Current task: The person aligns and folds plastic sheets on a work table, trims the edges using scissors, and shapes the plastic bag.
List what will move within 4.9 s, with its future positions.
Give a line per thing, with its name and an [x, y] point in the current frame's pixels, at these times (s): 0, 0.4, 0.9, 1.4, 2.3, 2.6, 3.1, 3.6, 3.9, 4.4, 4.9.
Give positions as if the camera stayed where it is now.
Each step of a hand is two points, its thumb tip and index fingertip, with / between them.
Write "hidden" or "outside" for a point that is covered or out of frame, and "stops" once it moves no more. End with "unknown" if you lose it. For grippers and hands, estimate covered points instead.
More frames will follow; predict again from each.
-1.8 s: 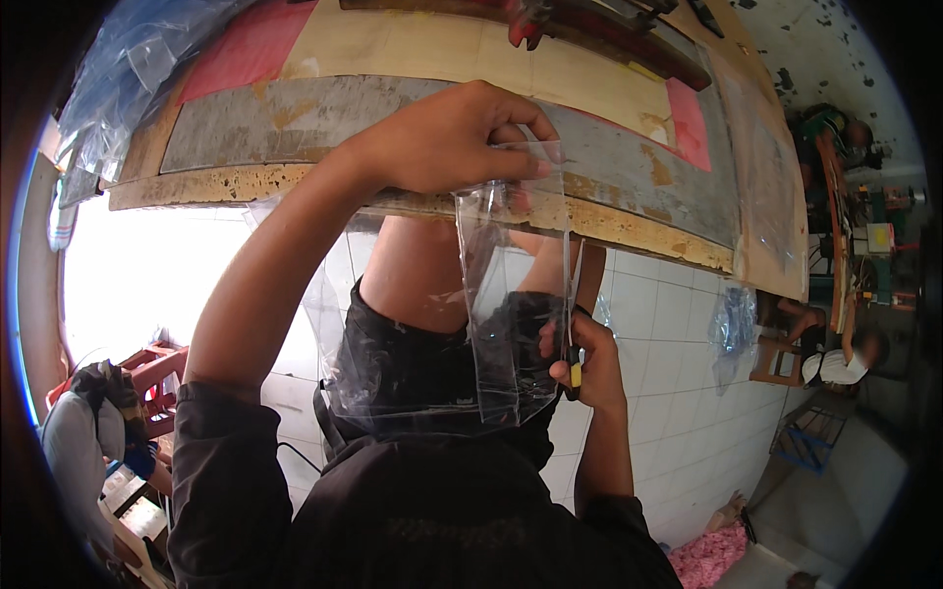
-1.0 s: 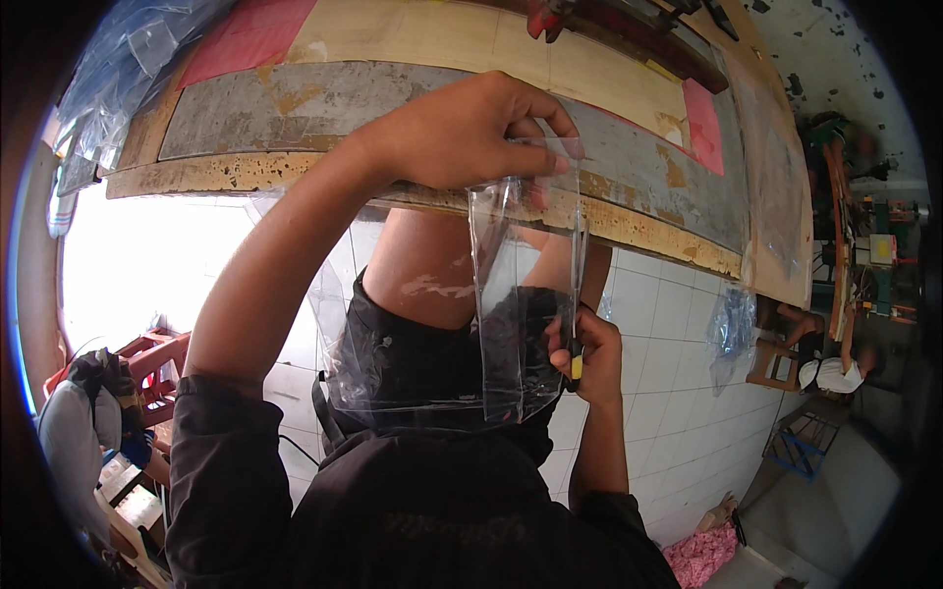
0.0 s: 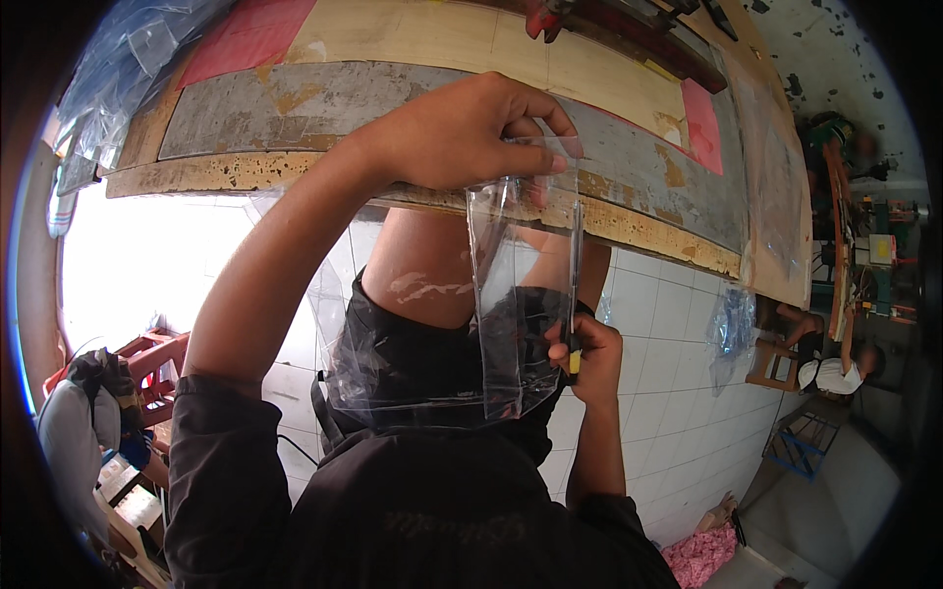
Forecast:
clear plastic bag: [449, 305] [450, 304] [450, 304] [448, 305] [446, 305] [448, 306] [449, 305] [459, 303] [474, 305] [531, 295] [517, 209]
black and yellow scissors: [573, 312] [575, 311] [583, 325] [569, 322] [567, 320] [569, 317] [582, 307] [712, 261] [739, 230] stops
left hand: [558, 164]/[566, 150] [562, 167]/[571, 151] [562, 167]/[570, 152] [561, 167]/[570, 152] [562, 167]/[571, 152] [562, 167]/[571, 152] [561, 167]/[571, 150] [559, 165]/[567, 146] [497, 120]/[514, 73] [269, 43]/outside [389, 58]/[371, 24]
right hand: [535, 351]/[553, 339] [544, 346]/[555, 337] [540, 368]/[562, 330] [527, 365]/[551, 325] [526, 355]/[545, 330] [528, 354]/[546, 334] [541, 341]/[553, 331] [703, 297]/[722, 277] [747, 253]/[755, 252] [741, 372]/[683, 276] [679, 149]/[683, 128]

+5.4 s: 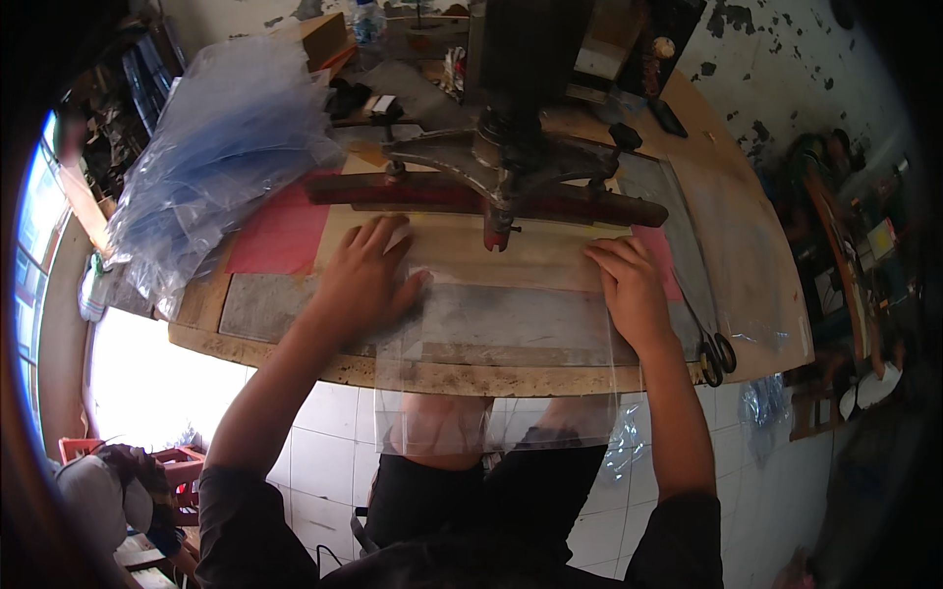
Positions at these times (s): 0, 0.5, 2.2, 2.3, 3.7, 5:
clear plastic bag: [498, 346] [499, 343] [498, 335] [499, 335] [502, 324] [500, 327]
left hand: [414, 265]/[407, 238] [420, 276]/[412, 238] [408, 272]/[411, 231] [408, 271]/[411, 231] [397, 325]/[395, 299] [391, 324]/[392, 304]
right hand: [601, 265]/[593, 253] [589, 266]/[591, 244] [589, 265]/[594, 244] [589, 265]/[594, 245] [610, 323]/[611, 314] [609, 323]/[611, 316]

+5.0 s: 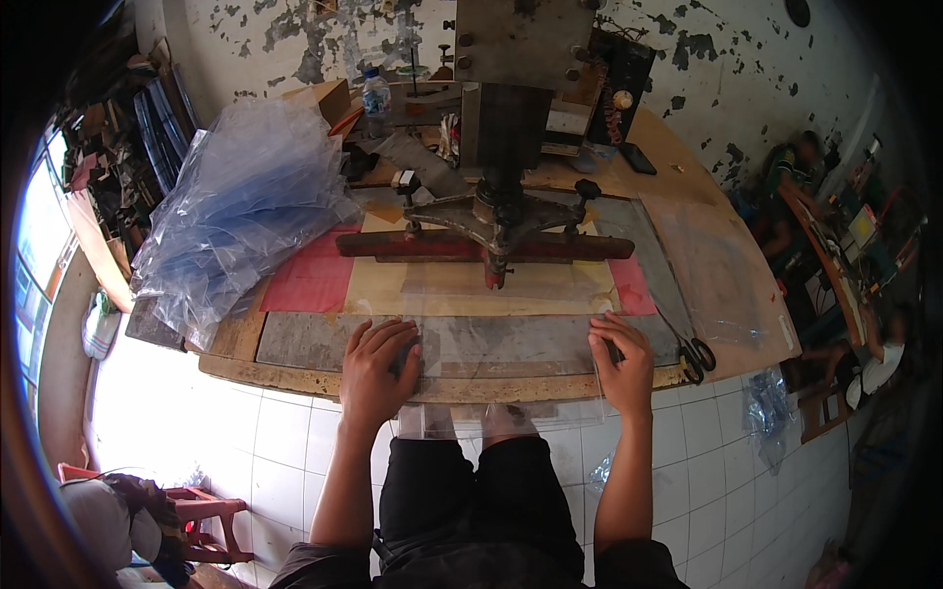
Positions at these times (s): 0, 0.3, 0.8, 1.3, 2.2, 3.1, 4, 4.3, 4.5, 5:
clear plastic bag: [504, 348] [503, 348] [505, 346] [504, 348] [506, 347] [524, 390] [514, 402] [516, 410] [514, 407] [492, 395]
left hand: [414, 349]/[414, 333] [414, 350]/[414, 334] [415, 349]/[414, 332] [414, 348]/[413, 332] [414, 340]/[414, 330] [405, 327]/[387, 302] [434, 399]/[395, 300] [417, 379]/[412, 334] [414, 367]/[415, 343] [390, 368]/[395, 354]
right hand: [595, 338]/[596, 333] [594, 338]/[597, 333] [594, 338]/[597, 333] [595, 336]/[598, 331] [591, 324]/[600, 306] [632, 402]/[643, 376] [624, 385]/[650, 359] [633, 391]/[647, 356] [633, 394]/[647, 358] [626, 380]/[634, 341]

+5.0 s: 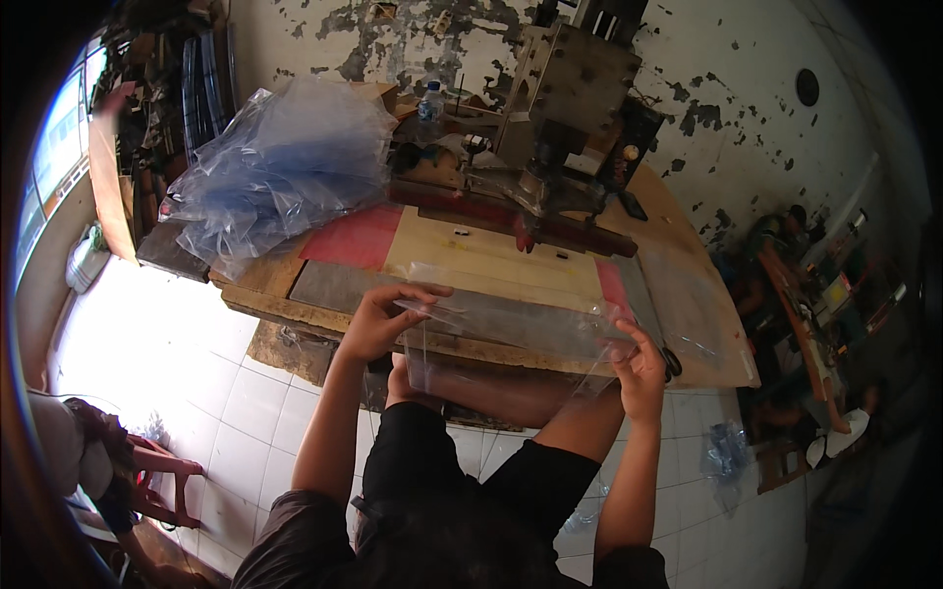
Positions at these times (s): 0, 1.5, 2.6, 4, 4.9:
clear plastic bag: [510, 349] [520, 315] [751, 276] [693, 310] [689, 300]
left hand: [427, 316]/[434, 303] [427, 282]/[423, 268] [443, 299]/[442, 300] [435, 297]/[436, 296] [325, 154]/[322, 132]
right hand: [615, 351]/[622, 324] [588, 314]/[585, 300] [778, 341]/[779, 344] [655, 298]/[666, 291] [603, 336]/[616, 319]

